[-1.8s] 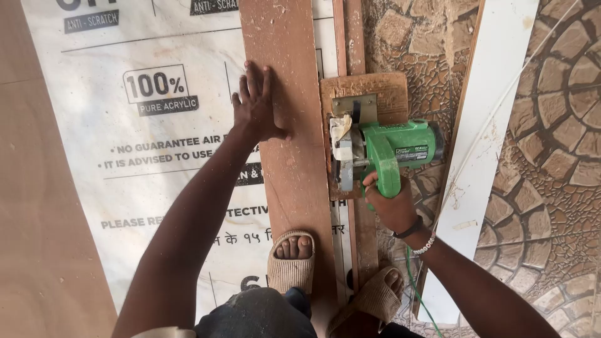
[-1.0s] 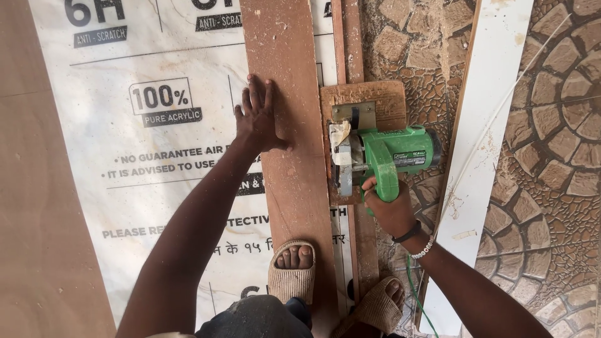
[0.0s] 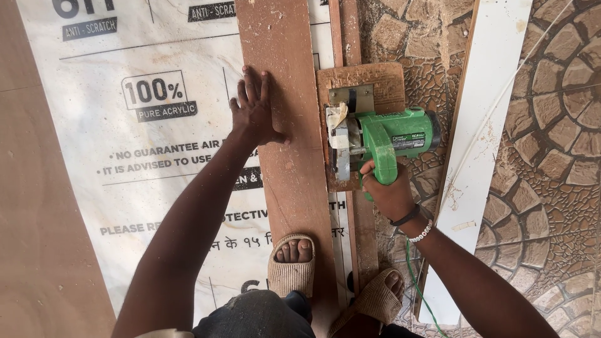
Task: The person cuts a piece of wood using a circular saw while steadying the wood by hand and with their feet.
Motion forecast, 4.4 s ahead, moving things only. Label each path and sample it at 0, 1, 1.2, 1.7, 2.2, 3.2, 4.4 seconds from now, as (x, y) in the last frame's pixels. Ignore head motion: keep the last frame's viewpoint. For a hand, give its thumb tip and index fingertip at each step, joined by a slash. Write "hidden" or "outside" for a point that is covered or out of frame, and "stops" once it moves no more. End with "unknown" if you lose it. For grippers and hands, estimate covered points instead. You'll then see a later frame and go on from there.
green circular saw with wooden base: (372, 131) (376, 114) (392, 113) (394, 131) (291, 183) (439, 185) (423, 175)
green power cord: (414, 284) (414, 284) (414, 284) (414, 284) (403, 240) (547, 165) (571, 156)
left hand: (287, 148)/(262, 71) (407, 192)/(413, 144) (421, 184)/(425, 155) (399, 184)/(395, 169) (303, 213)/(296, 205) (438, 228)/(437, 215) (447, 233)/(441, 216)
right hand: (366, 176)/(364, 172) (358, 166)/(364, 154) (366, 169)/(380, 146) (434, 227)/(441, 201) (428, 252)/(439, 240) outside (402, 214)/(410, 201)

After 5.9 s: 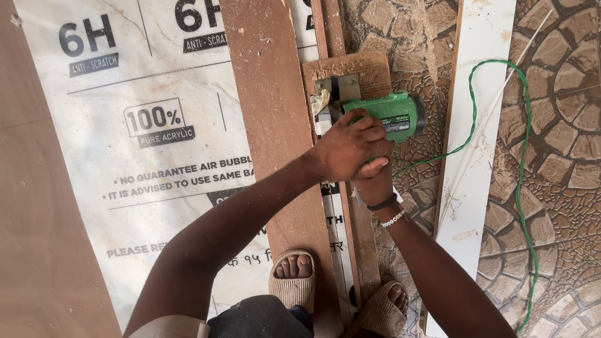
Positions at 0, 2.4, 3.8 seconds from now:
green circular saw with wooden base: (359, 114) (374, 103) (357, 113)
left hand: (386, 164)/(385, 147) outside (380, 162)/(372, 143)
right hand: (349, 162)/(354, 148) (361, 146)/(370, 141) (343, 153)/(363, 136)

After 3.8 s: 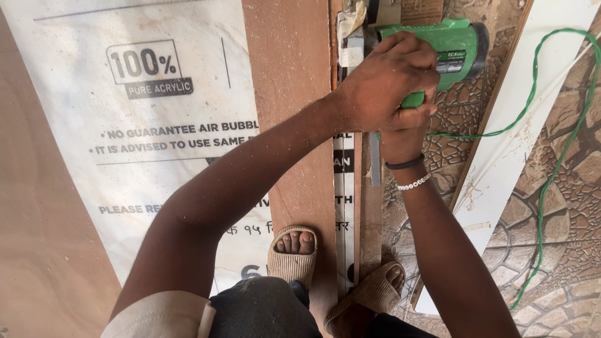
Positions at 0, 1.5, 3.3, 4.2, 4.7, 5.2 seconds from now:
green circular saw with wooden base: (404, 52) (403, 43) (400, 31) (413, 96) (414, 112) (416, 106)
left hand: (426, 117)/(419, 92) (434, 110)/(424, 83) outside (297, 38)/(250, 10) (303, 45)/(259, 10) (303, 47)/(259, 14)
right hand: (376, 103)/(404, 83) (380, 98)/(401, 82) (366, 97)/(371, 88) (392, 166)/(394, 158) (387, 181)/(389, 173) (389, 176)/(392, 165)

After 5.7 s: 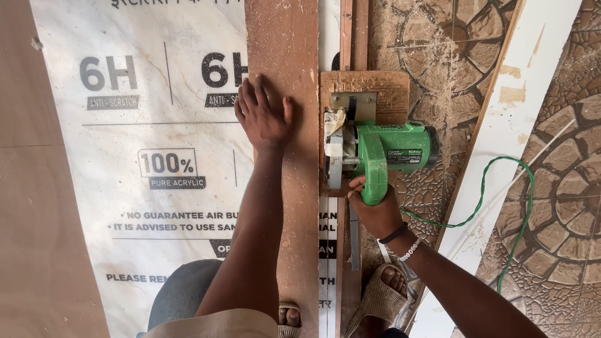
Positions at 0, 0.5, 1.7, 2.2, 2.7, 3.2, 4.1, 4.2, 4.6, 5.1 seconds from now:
green circular saw with wooden base: (369, 141) (369, 136) (369, 130) (370, 127) (369, 123) (370, 120) (369, 115) (370, 115) (369, 113) (367, 124)
left hand: (287, 97)/(255, 74) (286, 97)/(255, 75) (285, 101)/(254, 80) (286, 104)/(254, 81) (284, 105)/(254, 83) (286, 106)/(255, 85) (285, 112)/(255, 91) (285, 112)/(256, 90) (285, 113)/(255, 92) (282, 129)/(254, 105)
right hand: (351, 194)/(352, 186) (350, 188)/(352, 181) (350, 181)/(352, 174) (350, 178)/(352, 171) (350, 176)/(351, 169) (351, 172)/(351, 164) (351, 167)/(350, 161) (351, 167)/(350, 160) (351, 167)/(351, 158) (347, 179)/(348, 170)

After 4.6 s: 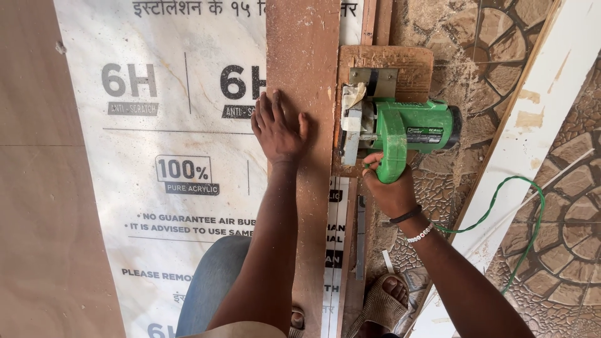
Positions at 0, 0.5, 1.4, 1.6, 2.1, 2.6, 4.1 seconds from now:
green circular saw with wooden base: (389, 118) (385, 129) (375, 128) (379, 132) (375, 125) (377, 122) (381, 105)
left hand: (301, 112)/(272, 90) (298, 128)/(270, 103) (291, 131)/(262, 109) (295, 135)/(266, 112) (292, 138)/(263, 114) (292, 140)/(264, 117) (293, 144)/(265, 120)
right hand: (366, 171)/(368, 162) (362, 184)/(364, 174) (359, 189)/(360, 178) (360, 189)/(362, 178) (358, 184)/(359, 173) (358, 180)/(360, 169) (361, 164)/(362, 152)

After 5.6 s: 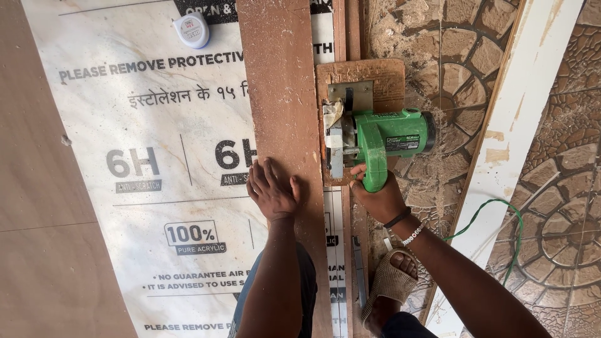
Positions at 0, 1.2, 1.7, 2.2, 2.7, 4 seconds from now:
green circular saw with wooden base: (368, 131) (372, 124) (374, 115) (377, 118) (373, 113) (374, 107)
left hand: (293, 178)/(265, 159) (295, 180)/(267, 161) (294, 175)/(266, 159) (273, 123)/(256, 130) (271, 128)/(256, 137) (274, 132)/(258, 141)
right hand: (353, 184)/(353, 173) (356, 176)/(355, 166) (356, 170)/(356, 160) (357, 173)/(359, 163) (357, 169)/(357, 159) (359, 161)/(359, 150)

